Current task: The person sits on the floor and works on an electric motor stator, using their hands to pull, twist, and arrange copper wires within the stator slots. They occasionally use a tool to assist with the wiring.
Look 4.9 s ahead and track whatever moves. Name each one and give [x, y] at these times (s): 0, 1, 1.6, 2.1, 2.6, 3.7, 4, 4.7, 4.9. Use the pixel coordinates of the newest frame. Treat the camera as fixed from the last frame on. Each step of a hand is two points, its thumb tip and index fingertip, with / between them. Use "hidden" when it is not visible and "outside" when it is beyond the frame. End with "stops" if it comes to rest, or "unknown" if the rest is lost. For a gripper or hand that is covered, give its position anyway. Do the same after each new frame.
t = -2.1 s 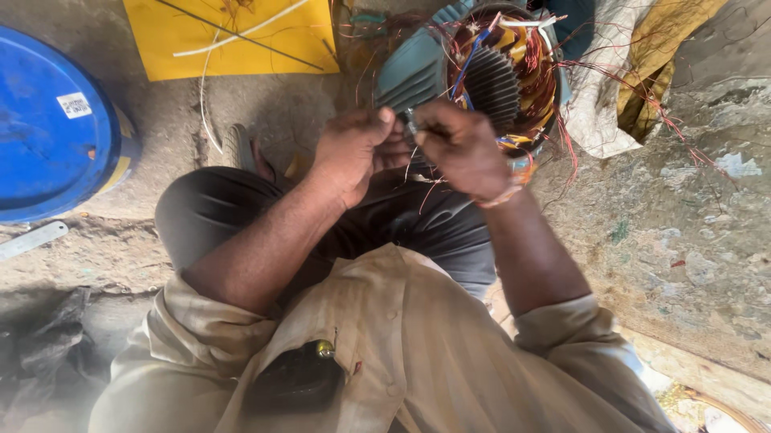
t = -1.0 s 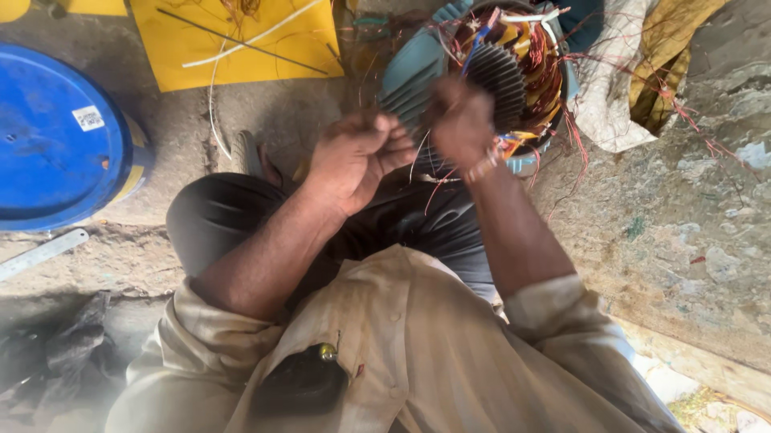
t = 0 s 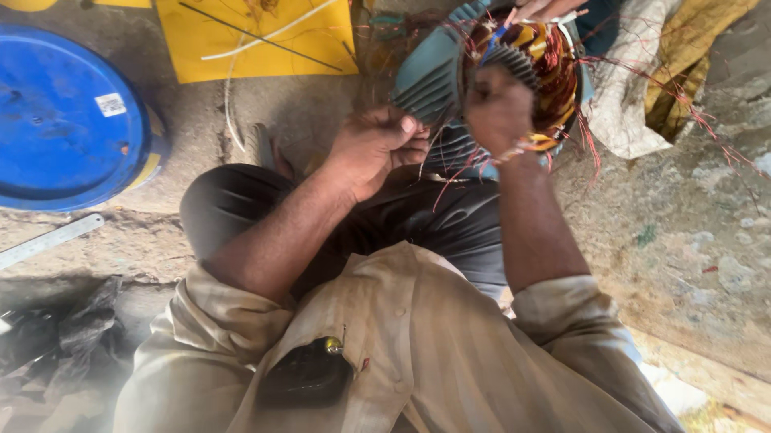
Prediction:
bunch of copper lead wires: [436, 123] [440, 125] [426, 114] [415, 114] [435, 128] [430, 117] [429, 115] [442, 127] [442, 124]
left hand: [410, 120]/[412, 126] [430, 141]/[420, 136] [397, 109]/[403, 120] [394, 107]/[402, 117] [397, 163]/[417, 167] [397, 111]/[405, 124] [394, 110]/[403, 121] [409, 171]/[416, 170] [423, 151]/[414, 144]
right hand: [479, 91]/[476, 81] [472, 97]/[475, 84] [472, 95]/[473, 80] [451, 107]/[449, 97] [480, 100]/[488, 88] [465, 92]/[466, 80] [464, 98]/[464, 90] [479, 99]/[487, 86] [480, 96]/[481, 83]

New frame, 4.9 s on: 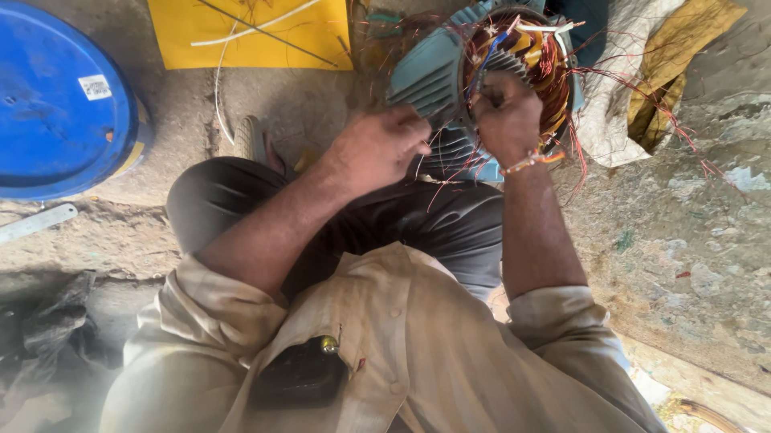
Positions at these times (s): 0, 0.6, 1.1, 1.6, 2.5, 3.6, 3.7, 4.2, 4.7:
bunch of copper lead wires: [443, 123] [433, 110] [429, 127] [426, 97] [441, 120] [429, 116] [429, 114] [429, 123] [410, 112]
left hand: [425, 149]/[416, 141] [401, 105]/[406, 118] [380, 169]/[394, 167] [386, 90]/[392, 93] [413, 163]/[415, 161] [383, 118]/[382, 109] [393, 118]/[386, 108] [399, 168]/[407, 164] [389, 111]/[388, 101]
right hand: [480, 97]/[482, 84] [469, 101]/[470, 87] [477, 103]/[474, 93] [470, 96]/[476, 85] [480, 97]/[490, 86] [475, 92]/[476, 80] [468, 96]/[472, 85] [481, 100]/[489, 86] [440, 106]/[440, 88]

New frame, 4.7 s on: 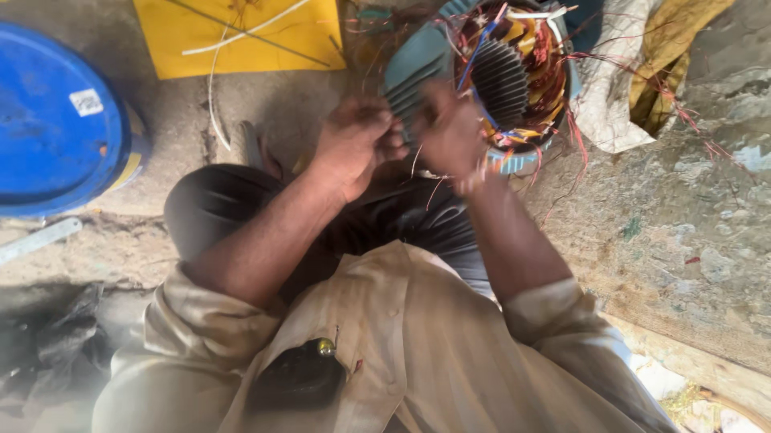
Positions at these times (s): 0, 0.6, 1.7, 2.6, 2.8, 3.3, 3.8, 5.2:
red-handled pliers: hidden hidden hidden hidden [508, 245] [563, 256] [510, 252] [427, 174]
bunch of copper lead wires: [406, 115] [436, 148] hidden [451, 97] [446, 96] [432, 116] [418, 129] [401, 136]
left hand: [385, 116]/[383, 106] [404, 160]/[409, 161] [401, 94]/[420, 19] [435, 99]/[435, 104] [428, 102]/[426, 100] [385, 61]/[366, 41] [407, 149]/[409, 144] [401, 164]/[395, 163]
right hand: [436, 108]/[435, 90] [455, 122]/[458, 107] [510, 297]/[511, 288] [502, 263]/[515, 259] [501, 266]/[497, 274] [554, 289]/[543, 276] [519, 289]/[530, 261] [431, 207]/[431, 194]

